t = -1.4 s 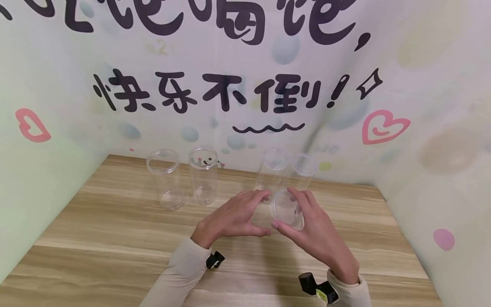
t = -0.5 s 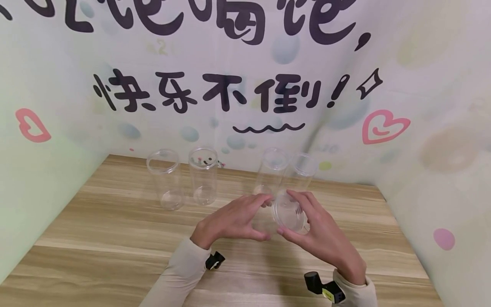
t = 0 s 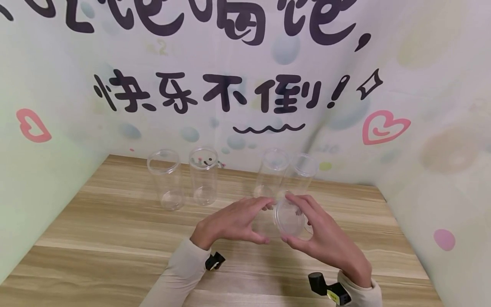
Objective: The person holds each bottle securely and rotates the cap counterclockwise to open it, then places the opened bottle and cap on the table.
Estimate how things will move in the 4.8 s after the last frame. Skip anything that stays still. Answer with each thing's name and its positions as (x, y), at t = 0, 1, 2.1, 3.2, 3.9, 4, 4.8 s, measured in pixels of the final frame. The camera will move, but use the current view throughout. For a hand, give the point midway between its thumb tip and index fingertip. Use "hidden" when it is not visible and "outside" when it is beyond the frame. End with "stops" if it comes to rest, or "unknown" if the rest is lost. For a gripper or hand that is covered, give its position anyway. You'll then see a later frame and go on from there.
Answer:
clear plastic bottle: (266, 220) (265, 226) (262, 212) (255, 193) (245, 181) (244, 180) (239, 178)
clear round plastic cap: (290, 217) (291, 225) (294, 217) (301, 215) (305, 216) (306, 216) (310, 223)
left hand: (271, 222) (272, 226) (265, 214) (258, 192) (248, 180) (245, 178) (237, 174)
right hand: (282, 217) (286, 227) (291, 218) (297, 216) (298, 214) (298, 214) (304, 221)

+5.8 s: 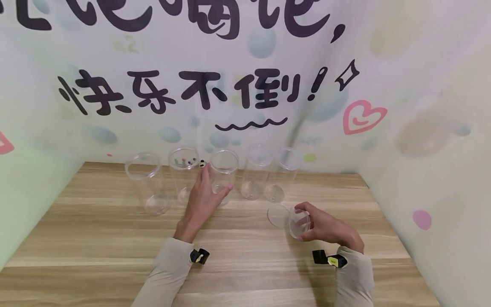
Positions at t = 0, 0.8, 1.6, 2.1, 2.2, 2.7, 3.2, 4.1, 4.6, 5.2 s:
clear round plastic cap: (299, 224) (298, 228) (297, 230) (297, 230) (297, 230) (296, 233) stops
left hand: (219, 174) (218, 174) (217, 179) (217, 170) (222, 170) (248, 181) (254, 176) (257, 166) (257, 166) (259, 170)
right hand: (296, 224) (294, 227) (295, 229) (294, 229) (295, 230) (296, 232) stops

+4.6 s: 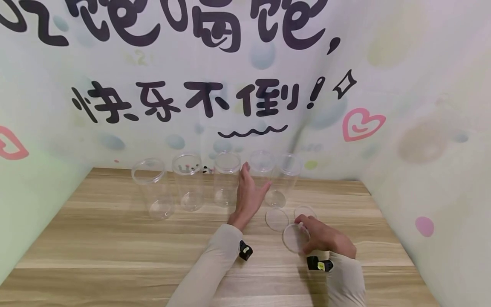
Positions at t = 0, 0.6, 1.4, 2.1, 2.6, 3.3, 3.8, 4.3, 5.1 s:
clear plastic bottle: (259, 177) (260, 180) (259, 188) (259, 190) (262, 196) (262, 205) (262, 208) (256, 210) (253, 213)
clear round plastic cap: (262, 161) (265, 165) (266, 173) (266, 175) (273, 184) (280, 197) (280, 199) (274, 203) (272, 208)
left hand: (258, 171) (261, 175) (259, 184) (259, 185) (264, 195) (268, 203) (269, 207) (262, 209) (262, 210)
right hand: (298, 240) (297, 240) (294, 238) (294, 211) (290, 191) (275, 193) (275, 197) (267, 200) (267, 206)

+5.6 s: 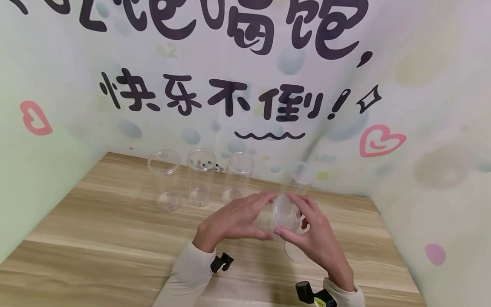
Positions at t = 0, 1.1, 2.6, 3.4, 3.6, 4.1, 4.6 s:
right hand: (281, 211) (285, 203) (278, 206) (283, 212) (285, 210) (287, 200) (280, 206)

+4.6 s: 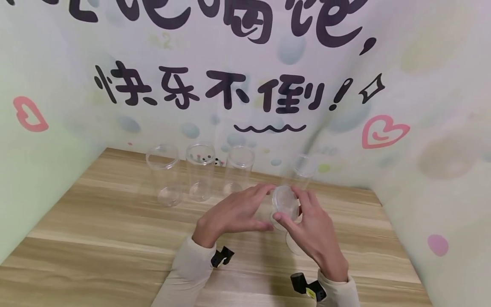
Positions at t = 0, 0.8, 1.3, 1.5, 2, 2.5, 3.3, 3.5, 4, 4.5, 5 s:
right hand: (281, 200) (280, 202) (283, 205) (285, 203) (285, 204) (293, 194) (287, 195) (285, 196) (282, 198) (281, 200) (282, 204)

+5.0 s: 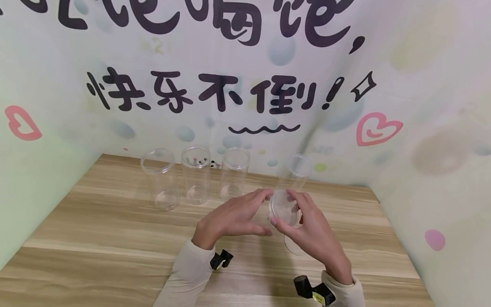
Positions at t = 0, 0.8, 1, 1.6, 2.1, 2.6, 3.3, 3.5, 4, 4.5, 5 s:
clear plastic bottle: (264, 213) (265, 217) (263, 214) (263, 212) (264, 213) (263, 214) (262, 215) (262, 214) (255, 208) (247, 200) (241, 197)
clear round plastic cap: (285, 208) (285, 212) (283, 209) (283, 204) (284, 205) (283, 208) (285, 210) (285, 209) (290, 208) (301, 206) (312, 204)
left hand: (273, 213) (274, 217) (274, 214) (273, 211) (273, 212) (273, 214) (272, 214) (272, 213) (261, 206) (251, 196) (246, 190)
right hand: (278, 204) (279, 208) (278, 207) (279, 199) (277, 202) (275, 203) (276, 205) (276, 204) (286, 201) (293, 198) (305, 198)

